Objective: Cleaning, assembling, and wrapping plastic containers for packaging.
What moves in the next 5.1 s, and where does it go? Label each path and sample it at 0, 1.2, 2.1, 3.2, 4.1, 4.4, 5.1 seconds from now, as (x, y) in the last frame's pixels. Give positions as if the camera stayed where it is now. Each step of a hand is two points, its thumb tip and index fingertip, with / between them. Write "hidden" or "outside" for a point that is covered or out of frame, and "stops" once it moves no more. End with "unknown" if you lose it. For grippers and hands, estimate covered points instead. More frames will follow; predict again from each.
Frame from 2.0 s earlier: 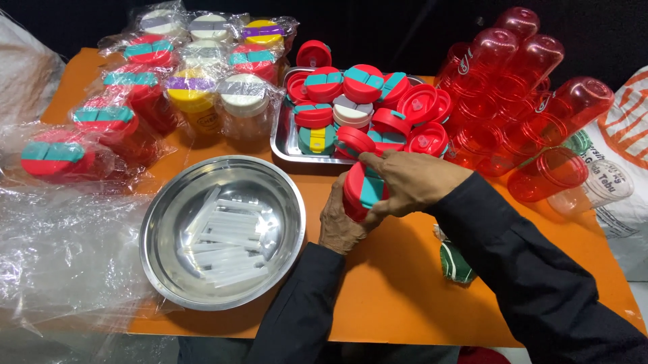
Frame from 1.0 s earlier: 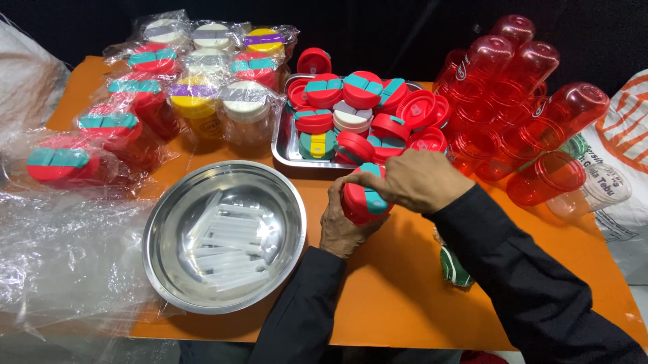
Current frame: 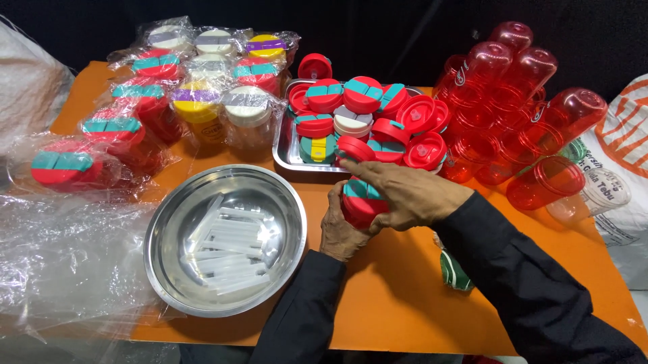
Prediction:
red lid with teal flip tabs: (366, 195) (368, 196) (375, 190) (407, 169) (404, 175) stops
translucent red bottle: (356, 216) (356, 217) (365, 215) (388, 200) (382, 202) stops
clear plastic bag: hidden hidden hidden hidden hidden (31, 276) (50, 271)
left hand: (387, 219)/(345, 182) (388, 221)/(345, 184) (368, 221)/(349, 186) (375, 231)/(357, 203) (93, 357)/(97, 343) (85, 302)/(35, 297) (13, 304)/outside
right hand: (367, 230)/(341, 155) (364, 235)/(347, 159) (358, 226)/(394, 174) (375, 221)/(394, 199) outside (109, 346)/(72, 324) (111, 332)/(119, 294)

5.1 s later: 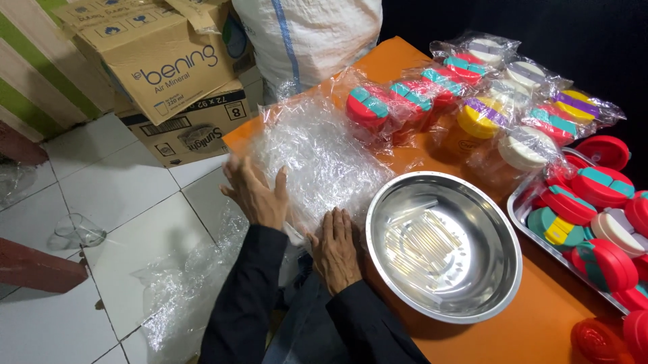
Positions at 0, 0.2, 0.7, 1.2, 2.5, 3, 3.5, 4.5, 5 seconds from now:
clear plastic bag: (309, 167) (311, 160) (291, 101) (319, 92) (521, 346) (506, 342) (516, 321) outside outside
left hand: (286, 172)/(253, 161) (275, 166)/(261, 156) (235, 122)/(231, 126) (259, 134)/(251, 127) (480, 263)/(476, 261) (442, 229)/(448, 238) (433, 232)/(431, 232) (513, 359)/(514, 358) outside
right hand: (306, 234)/(328, 214) (306, 233)/(327, 212) (300, 236)/(324, 207) (300, 257)/(311, 227) outside outside outside outside outside

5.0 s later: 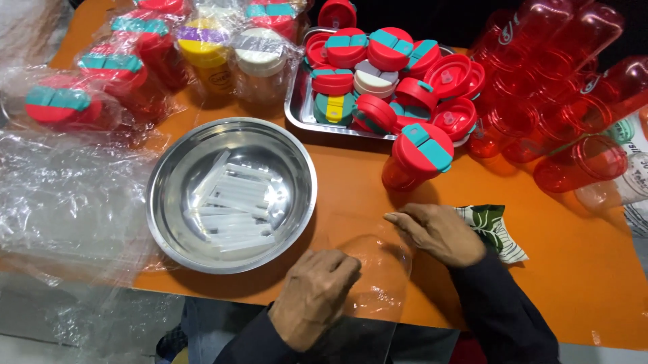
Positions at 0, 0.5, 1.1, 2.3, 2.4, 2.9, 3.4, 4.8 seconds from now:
red lid with teal flip tabs: (425, 148) (421, 146) (493, 136) (427, 163) (424, 159) (412, 174) (400, 189) (364, 186)
translucent red bottle: (403, 172) (401, 171) (437, 162) (383, 203) (381, 202) (368, 213) (354, 224) (349, 219)
clear plastic bag: (367, 283) (377, 289) (370, 280) (372, 280) (367, 279) (359, 275) (360, 282) (360, 239)
left hand: (353, 269)/(352, 274) (352, 255)/(348, 266) (356, 228)/(350, 235) (389, 253)/(312, 171) (387, 254)/(308, 169) (374, 264)/(323, 167) (378, 260)/(314, 166) (377, 240)/(330, 151)
right hand: (396, 223)/(399, 226) (388, 174)/(442, 122) (460, 154)/(490, 104) (403, 205)/(406, 126) (400, 205)/(405, 125) (385, 228)/(393, 127) (373, 246)/(377, 154) (356, 238)/(346, 150)

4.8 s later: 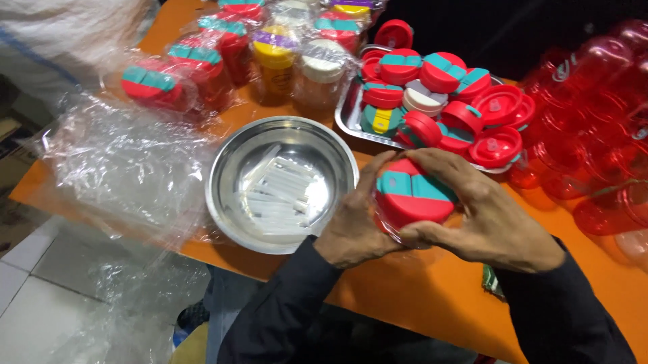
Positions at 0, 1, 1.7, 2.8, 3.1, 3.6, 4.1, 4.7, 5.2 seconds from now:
red lid with teal flip tabs: (415, 191) (423, 206) (423, 209) (425, 214) (422, 204) (416, 207) (412, 210) (413, 216) (414, 223)
translucent red bottle: (397, 219) (407, 238) (408, 243) (412, 246) (410, 239) (405, 237) (402, 241) (402, 246) (401, 252)
clear plastic bag: (410, 238) (413, 243) (416, 243) (431, 223) (428, 220) (414, 225) (406, 231) (418, 227) (412, 233)
left hand: (425, 241)/(392, 154) (404, 199)/(398, 182) (393, 208)/(391, 204) (381, 205)/(388, 192) (384, 200)/(400, 179) (383, 208)/(390, 183) (394, 208)/(391, 199) (391, 196)/(391, 192) (393, 206)/(399, 201)
right hand: (407, 236)/(407, 154) (454, 221)/(436, 165) (459, 213)/(448, 204) (497, 197)/(491, 201) (488, 196)/(485, 196) (429, 229)/(412, 201) (421, 224)/(406, 198) (465, 229)/(456, 205) (434, 230)/(425, 220)

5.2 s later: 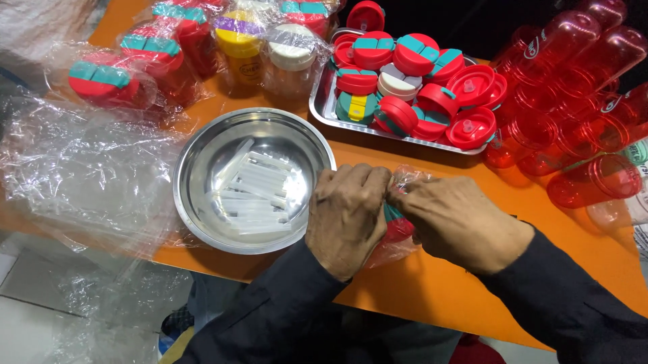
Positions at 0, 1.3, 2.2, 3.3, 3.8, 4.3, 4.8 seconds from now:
red lid with teal flip tabs: (398, 212) (391, 218) (422, 213) stops
translucent red bottle: (387, 243) (384, 248) (413, 237) stops
clear plastic bag: (397, 222) (394, 216) (403, 218) (420, 202) (422, 201) (424, 195) (427, 184)
left hand: (376, 196)/(381, 191) (387, 253)/(368, 176) (366, 227)/(362, 231) (364, 205)/(350, 202) (373, 199)/(353, 196) (374, 196)/(352, 191) (379, 188)/(371, 157)
right hand: (419, 218)/(410, 208) (419, 246)/(397, 205) (438, 276)/(448, 237) (511, 197)/(490, 190) (512, 192)/(496, 179) (521, 188)/(507, 174) (545, 178)/(539, 161)

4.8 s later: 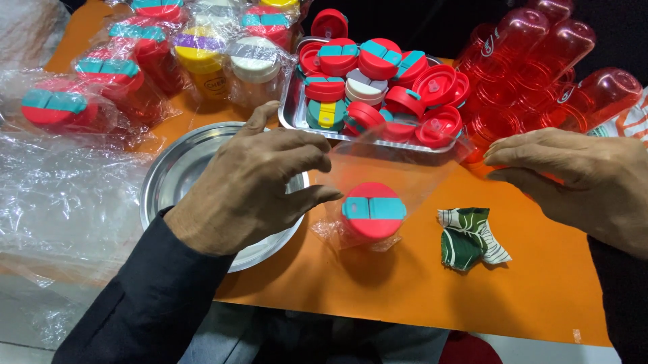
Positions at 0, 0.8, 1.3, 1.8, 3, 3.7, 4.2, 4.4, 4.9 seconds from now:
clear plastic bag: (383, 190) (380, 187) (377, 188) (380, 192) (387, 223) (394, 222) (383, 218) (388, 216) (373, 218)
left hand: (337, 197)/(326, 168) (370, 229)/(337, 137) (376, 223)/(351, 139) (368, 215)/(355, 165) (379, 247)/(353, 218) (353, 240)/(370, 183) (351, 242)/(370, 184) (348, 239)/(371, 184) (354, 243)/(373, 179)
right hand: (497, 174)/(490, 158) (396, 241)/(418, 128) (382, 235)/(412, 129) (383, 209)/(388, 160) (395, 208)/(403, 228) (472, 238)/(438, 205) (399, 230)/(391, 223) (406, 238)/(401, 223) (360, 253)/(376, 170)

